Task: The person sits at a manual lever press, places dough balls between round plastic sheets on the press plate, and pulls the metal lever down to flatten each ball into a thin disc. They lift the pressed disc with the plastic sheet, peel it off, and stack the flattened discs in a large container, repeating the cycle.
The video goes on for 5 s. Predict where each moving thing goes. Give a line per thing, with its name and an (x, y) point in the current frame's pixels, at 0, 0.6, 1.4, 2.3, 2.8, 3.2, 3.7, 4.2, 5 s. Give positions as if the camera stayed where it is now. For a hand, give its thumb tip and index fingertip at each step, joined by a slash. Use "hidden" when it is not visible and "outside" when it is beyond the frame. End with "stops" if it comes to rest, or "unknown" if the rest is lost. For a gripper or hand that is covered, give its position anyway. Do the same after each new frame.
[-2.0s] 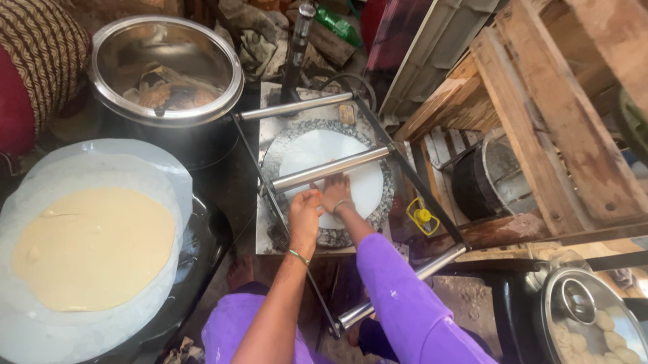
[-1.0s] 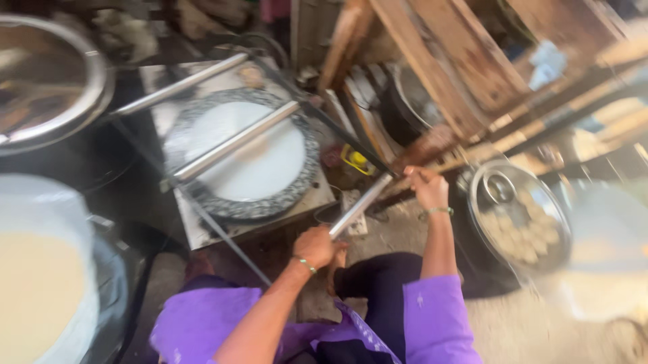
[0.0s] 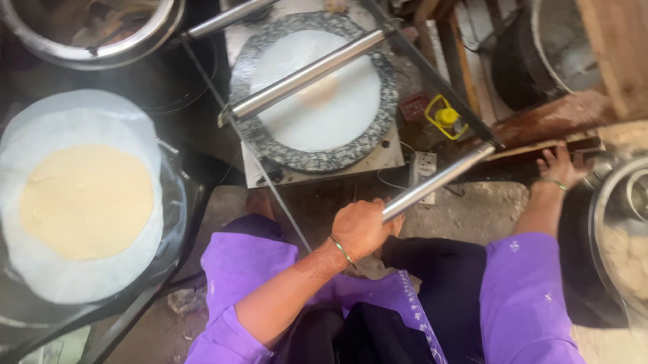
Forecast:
metal lever frame with steel rollers: (307, 75) (307, 83) (302, 89) (306, 86) stops
dark wooden stick handle: hidden (559, 155) (535, 164) (533, 169) (536, 161) (536, 163) (534, 163) (555, 166) hidden
left hand: (392, 220)/(378, 215) (378, 231)/(367, 222) (374, 230)/(364, 220) (377, 226)/(366, 217) (382, 220)/(363, 221) (380, 221)/(360, 220) (378, 222)/(356, 220) (379, 223)/(357, 222) (387, 218)/(367, 217)
right hand: (560, 136)/(596, 142) (552, 130)/(567, 133) (517, 162)/(529, 158) (512, 163)/(529, 165) (518, 157)/(532, 154) (518, 159)/(533, 156) (515, 161)/(535, 160) (538, 161)/(554, 163) (557, 160)/(617, 173)

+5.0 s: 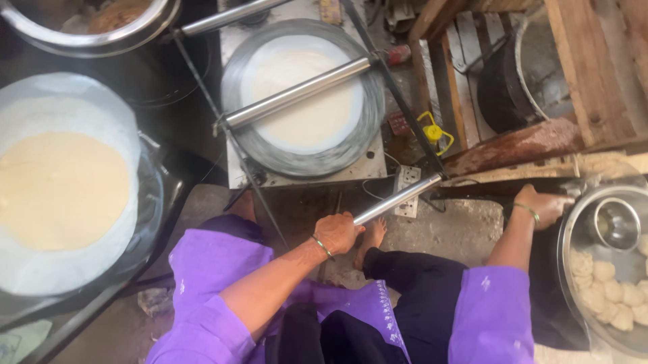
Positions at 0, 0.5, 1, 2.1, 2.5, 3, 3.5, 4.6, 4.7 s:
metal lever frame with steel rollers: (298, 93) (294, 98) (296, 96) (287, 99) (278, 104) (284, 83) stops
round translucent plastic sheet: (302, 94) (302, 94) (302, 94) (302, 94) (302, 94) (297, 92) (284, 92) (302, 135) (303, 134)
pale dough piece: (302, 96) (302, 96) (302, 96) (302, 96) (302, 96) (302, 96) (298, 93) (313, 129) (314, 129)
left hand: (364, 229)/(346, 226) (236, 162)/(217, 156) (246, 195)/(236, 189) (242, 171)/(243, 169) (256, 166)/(246, 148) (338, 158)/(334, 158) (303, 132)/(306, 134) (336, 155)/(334, 156) (327, 150)/(328, 152)
right hand: (531, 184)/(584, 200) (353, 241)/(344, 213) (355, 225)/(344, 219) (361, 229)/(350, 217) (340, 222)/(342, 205) (343, 91)/(360, 95) (348, 81)/(356, 87) (362, 142)/(351, 148) (356, 146)/(350, 148)

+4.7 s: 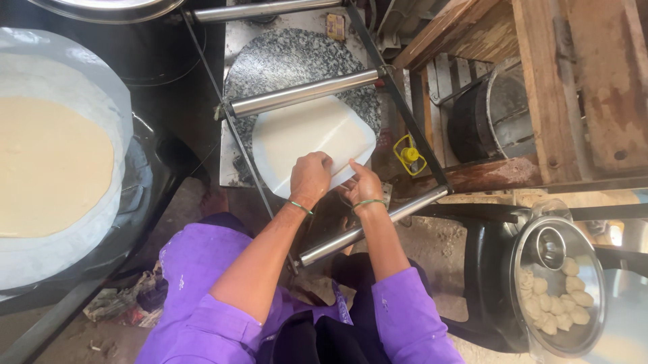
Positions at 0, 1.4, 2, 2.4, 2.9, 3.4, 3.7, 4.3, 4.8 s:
round translucent plastic sheet: (312, 143) (301, 161) (292, 146) (361, 133) (341, 148) (301, 107) (302, 117) (324, 129) (324, 129)
round translucent plastic sheet: (316, 147) (350, 82) (10, 179) stops
round translucent plastic sheet: hidden hidden hidden hidden hidden hidden hidden (647, 349) (644, 329)
pale dough piece: (312, 139) (344, 57) (2, 168) stops
left hand: (331, 160)/(330, 163) (268, 124)/(273, 123) (261, 115)/(266, 111) (282, 120)/(284, 122) (288, 130)/(274, 127) (298, 146)/(272, 134) (305, 156)/(273, 137) (300, 169)/(293, 154) (347, 197)/(349, 184)
right hand: (354, 160)/(346, 162) outside (128, 132)/(125, 129) (418, 155)/(443, 156) (393, 176)/(388, 165) (339, 133)/(335, 122) (343, 139)/(350, 136) (584, 355)/(595, 359) outside

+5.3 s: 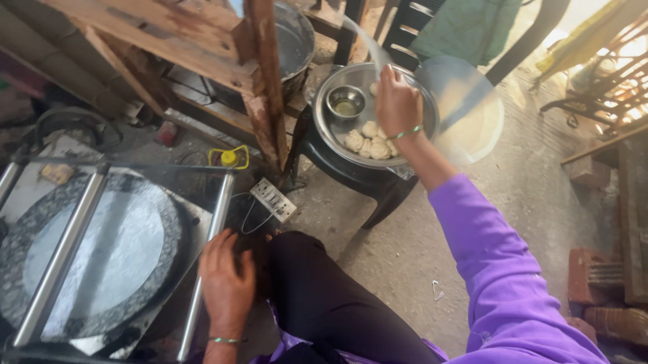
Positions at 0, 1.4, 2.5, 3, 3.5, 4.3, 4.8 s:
round translucent plastic sheet: (371, 49) (9, 286) outside (72, 258) (112, 254) (60, 259) (51, 262)
left hand: (247, 251)/(232, 233) (61, 319)/(49, 313) (20, 338)/(19, 330) (59, 313)/(57, 298) (79, 306)/(80, 291) (70, 309)/(54, 298) (72, 305)/(55, 294)
right hand: (379, 83)/(384, 77) (328, 65)/(312, 89) (39, 308)/(42, 288) (137, 202)/(133, 185) (135, 255)/(145, 205) (357, 123)/(361, 116) (380, 98)/(387, 100)

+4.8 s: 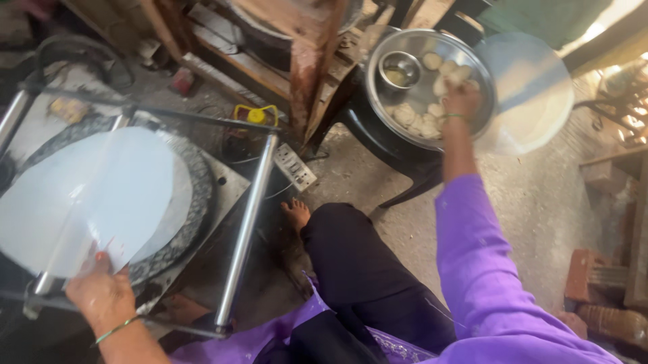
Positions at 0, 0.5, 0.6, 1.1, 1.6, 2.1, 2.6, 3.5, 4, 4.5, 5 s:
round translucent plastic sheet: (83, 204) (75, 204) (60, 208) (34, 217) (36, 202) (32, 206) (37, 204) (189, 161) (206, 161) (194, 156) (154, 169)
pale dough ball: (457, 80) (234, 141) (200, 162) hidden hidden hidden hidden (119, 193) stops
left hand: (104, 251)/(86, 238) (84, 250)/(71, 247) (76, 252)/(64, 244) (64, 262)/(50, 255) (65, 247)/(49, 243) (61, 250)/(47, 244) (65, 247)/(51, 241) (34, 241)/(78, 218) (41, 238)/(91, 227) (53, 232)/(95, 231) (53, 233)/(92, 230)
right hand: (444, 71)/(450, 74) (231, 144)/(226, 138) (193, 165)/(189, 156) (101, 245)/(81, 195) (107, 236)/(89, 200) (89, 231)/(61, 195) (103, 236)/(90, 207) (238, 136)/(227, 133) (249, 133)/(249, 137) (244, 143)/(247, 148) (188, 159)/(184, 160)

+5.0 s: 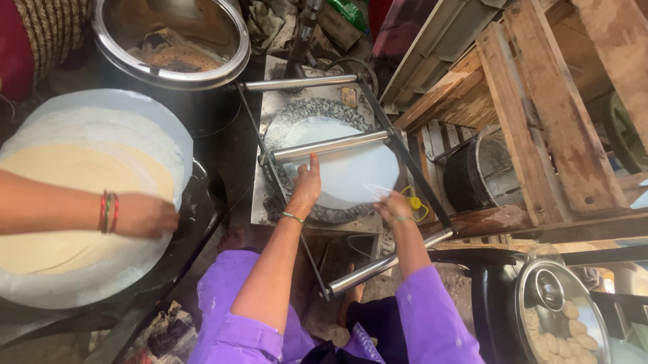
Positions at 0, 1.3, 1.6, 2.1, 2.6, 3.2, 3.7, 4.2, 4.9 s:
metal lever frame with steel rollers: (331, 146) (330, 146) (330, 146) (327, 151) (337, 152) (325, 157) stops
round translucent plastic sheet: (349, 172) (329, 158) (331, 158) (326, 163) stops
dark wooden stick handle: hidden hidden hidden hidden hidden (494, 252) (472, 251) (469, 252) (483, 246)
left hand: (314, 152)/(304, 165) (319, 161)/(309, 169) (333, 172)/(320, 174) (394, 266)/(374, 271) (391, 278)/(370, 269) (369, 289)/(352, 273) (364, 290)/(346, 272) (364, 289)/(348, 273) (364, 279)/(350, 274)
right hand: (380, 191)/(375, 189) (310, 173)/(325, 145) (316, 164)/(324, 151) (455, 232)/(454, 233) (494, 247)/(522, 267) (485, 242)/(495, 247) (462, 245)/(469, 248) (461, 242)/(468, 246) (475, 238)/(482, 242)

